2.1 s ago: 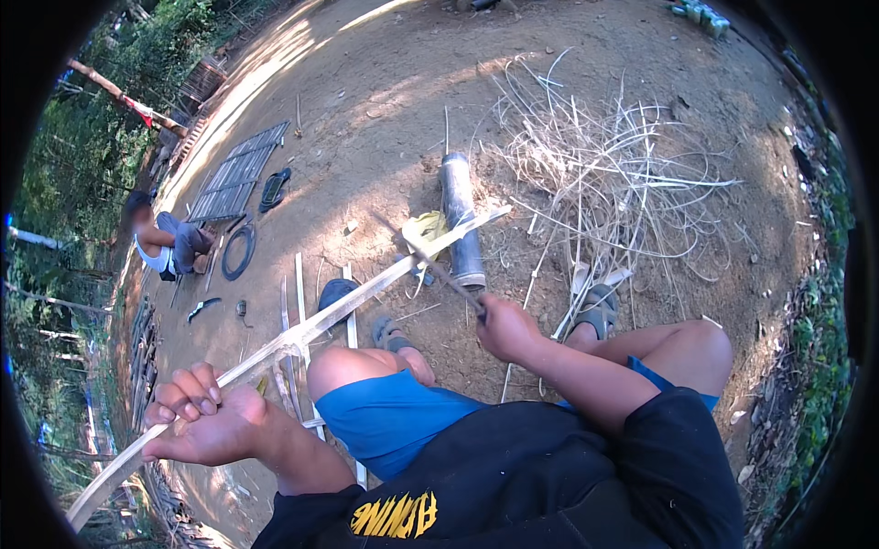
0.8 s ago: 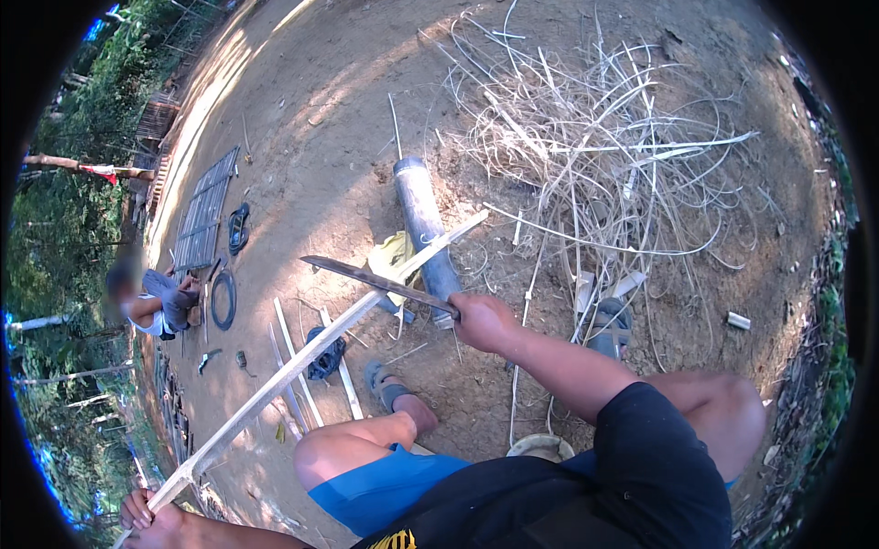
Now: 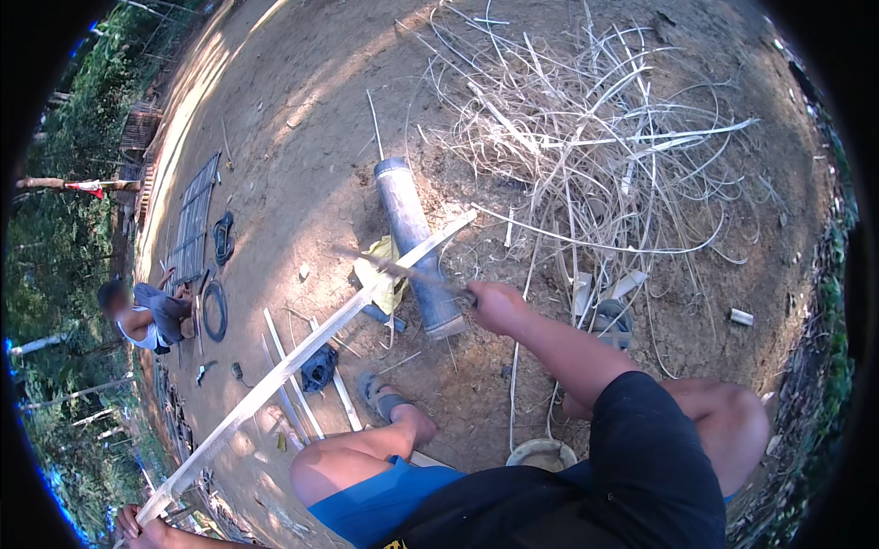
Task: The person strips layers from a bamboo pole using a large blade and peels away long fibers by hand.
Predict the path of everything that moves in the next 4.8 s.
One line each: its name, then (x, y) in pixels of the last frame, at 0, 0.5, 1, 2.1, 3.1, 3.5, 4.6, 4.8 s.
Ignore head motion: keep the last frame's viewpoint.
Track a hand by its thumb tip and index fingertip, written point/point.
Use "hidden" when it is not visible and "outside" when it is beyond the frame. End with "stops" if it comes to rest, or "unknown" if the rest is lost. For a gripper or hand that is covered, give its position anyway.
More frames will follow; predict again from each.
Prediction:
long pale bamboo strip: (275, 380) (274, 372) (262, 392) outside outside outside outside outside
machete with dark blade: (416, 276) (503, 234) (506, 242) (384, 333) (306, 465) (329, 454) (322, 455) (306, 481)
left hand: (114, 545)/(119, 530) (103, 530)/(110, 515) (120, 543)/(125, 525) outside outside outside outside outside
right hand: (479, 303)/(475, 296) (527, 275)/(527, 265) (527, 278)/(532, 275) (433, 405)/(440, 389) (405, 508)/(401, 496) (423, 493)/(418, 478) (421, 494)/(414, 477) (411, 517)/(402, 502)

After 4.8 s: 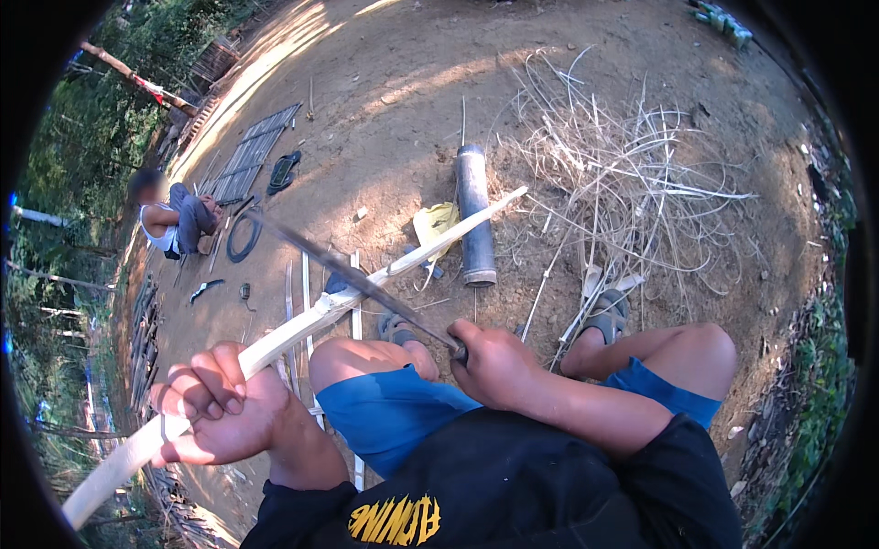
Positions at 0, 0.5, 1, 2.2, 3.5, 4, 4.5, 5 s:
long pale bamboo strip: (288, 334) (297, 333) (300, 321) (303, 268) (309, 216) (307, 208) stops
machete with dark blade: (374, 292) (427, 262) (376, 299) (473, 221) (534, 205) (534, 212) (535, 207) (555, 215)
left hand: (145, 455)/(188, 411) (152, 471)/(190, 416) (150, 466)/(184, 406) (96, 364)/(137, 326) (78, 220)/(110, 206) (92, 205)/(122, 194) (102, 217)/(133, 201) (114, 230)/(147, 219)
right hand: (456, 356)/(454, 336) (489, 328)/(491, 314) (481, 338)/(476, 320) (510, 267)/(509, 262) (550, 237)/(549, 232) (546, 235)/(547, 233) (550, 235)/(552, 235) (550, 238)/(554, 241)

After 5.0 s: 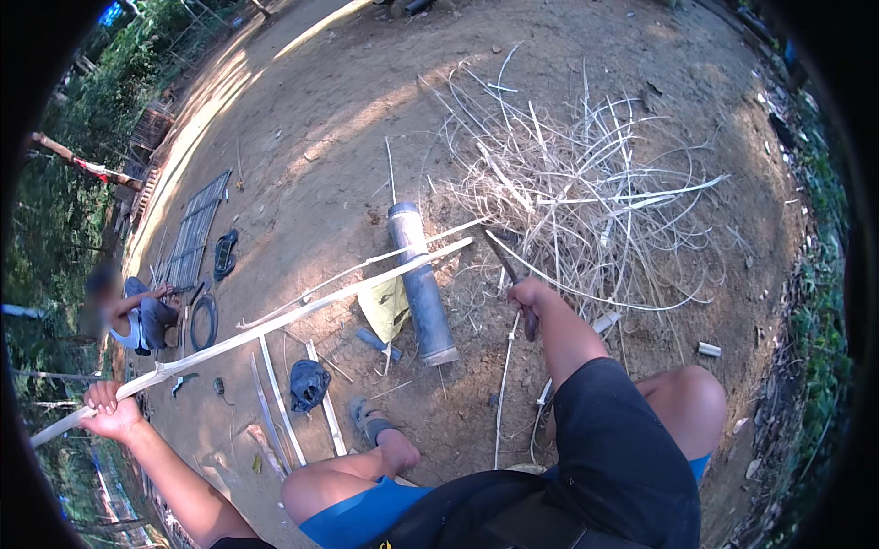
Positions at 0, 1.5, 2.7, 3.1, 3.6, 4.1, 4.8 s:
long pale bamboo strip: (233, 342) outside (263, 499) (261, 501) (262, 505) (228, 487) (241, 524)
machete with dark blade: (507, 268) (418, 370) (527, 292) (443, 316) (508, 302) (471, 328) (521, 337)
left hand: (75, 422)/(96, 407) outside outside outside outside outside outside
right hand: (507, 295)/(511, 297) (478, 408)/(477, 393) (534, 340)/(535, 329) (485, 357)/(485, 346) (522, 343)/(527, 335) (479, 356)/(483, 341) (520, 371)/(524, 363)

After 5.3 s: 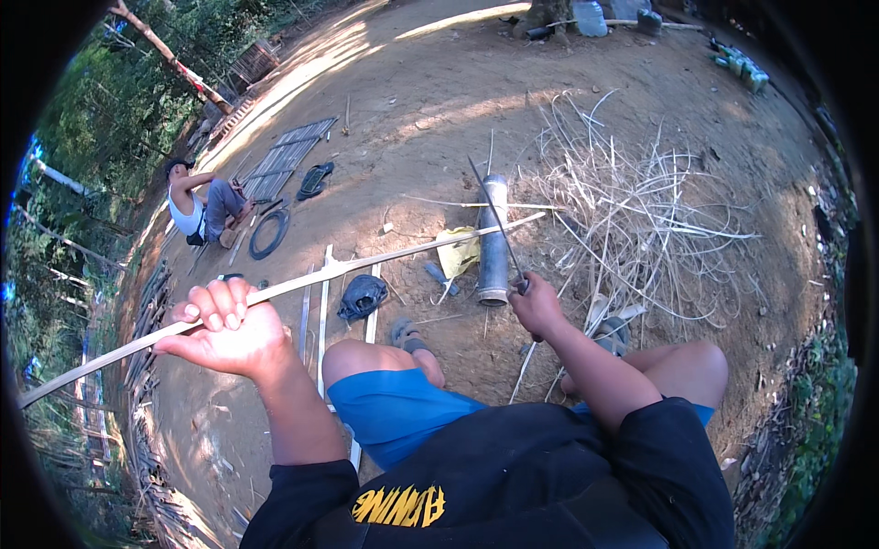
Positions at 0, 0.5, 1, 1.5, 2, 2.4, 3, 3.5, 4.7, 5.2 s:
long pale bamboo strip: (284, 287) (303, 291) (316, 302) (314, 301) (322, 284) (329, 259) (329, 246) (328, 250) (333, 261) (324, 268)
machete with dark blade: (503, 233) (388, 250) (435, 244) (418, 258) (399, 265) (467, 240) (443, 226) (422, 225) (522, 226) (482, 222)
left hand: (154, 352)/(194, 317) (191, 346)/(225, 304) (201, 362)/(235, 327) (193, 368)/(223, 333) (180, 345)/(213, 315) (164, 314)/(199, 291) (133, 256)/(169, 240) (117, 231)/(153, 221) (101, 235)/(126, 235) (98, 251)/(118, 253)
right hand: (514, 295)/(520, 284) (426, 325)/(433, 308) (465, 313)/(466, 299) (472, 318)/(468, 303) (473, 316)/(469, 304) (504, 286)/(500, 276) (492, 264)/(488, 257) (480, 257)/(476, 252) (547, 252)/(545, 249) (526, 252)/(521, 249)

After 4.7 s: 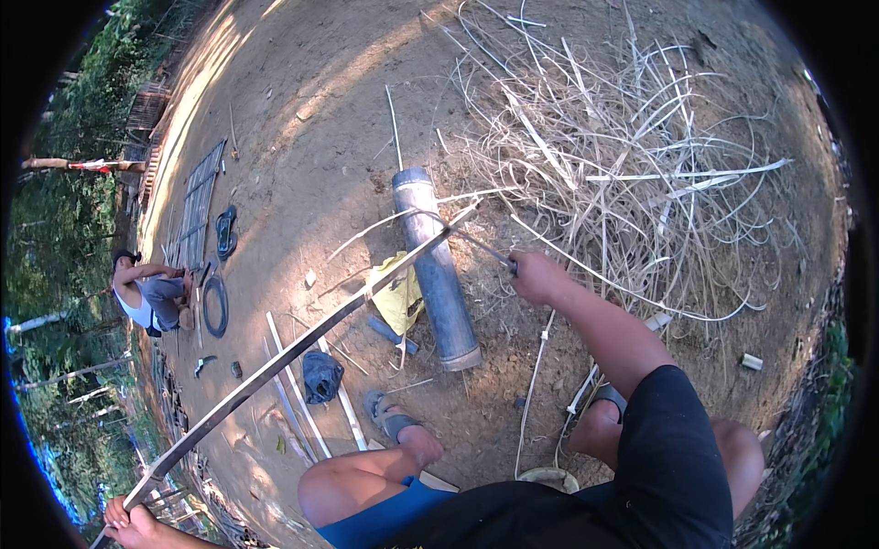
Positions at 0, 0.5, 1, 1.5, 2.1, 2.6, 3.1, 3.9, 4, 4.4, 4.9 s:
long pale bamboo strip: (268, 372) (268, 368) (271, 363) (256, 383) (244, 516) (257, 499) (255, 421) (262, 370) stops
machete with dark blade: (474, 242) (411, 272) (518, 229) (516, 229) (430, 388) (436, 317) (406, 301) (484, 236) (469, 246) (452, 255) (516, 224)
left hand: (101, 525)/(112, 520) (104, 516)/(115, 512) (105, 497)/(116, 495) (122, 518)/(131, 511) outside outside outside (104, 521)/(113, 509) (101, 517)/(112, 506) (106, 513)/(115, 498) (114, 507)/(124, 494)
right hand: (521, 275)/(518, 265) (490, 298)/(482, 289) (541, 266)/(540, 258) (529, 276)/(533, 277) (435, 431)/(440, 420) (478, 378)/(477, 359) (470, 348)/(464, 327) (522, 284)/(517, 274) (514, 289)/(509, 278) (515, 287)/(509, 275) (549, 263)/(551, 256)

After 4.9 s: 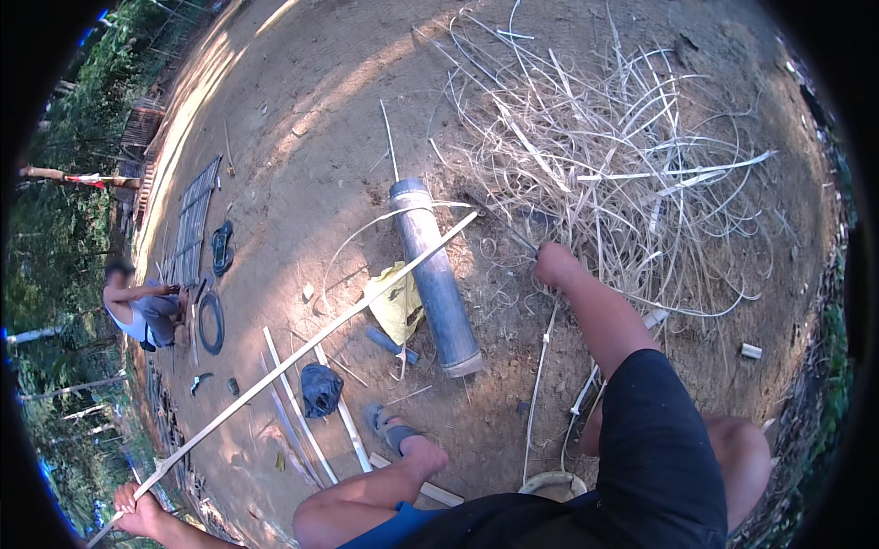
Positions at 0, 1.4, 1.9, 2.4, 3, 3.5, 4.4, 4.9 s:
long pale bamboo strip: (261, 384) (286, 499) (280, 479) (275, 460) (276, 468) (265, 487) outside outside
machete with dark blade: (508, 231) (474, 358) (513, 355) (518, 358) (531, 360) (542, 342) (489, 337) (502, 360)
right hand: (542, 267)/(544, 260) (516, 410)/(517, 399) (541, 403)/(545, 396) (545, 409)/(544, 398) (554, 398)/(557, 391) (559, 390)/(568, 386) (442, 373)/(466, 369) (451, 371)/(460, 378)

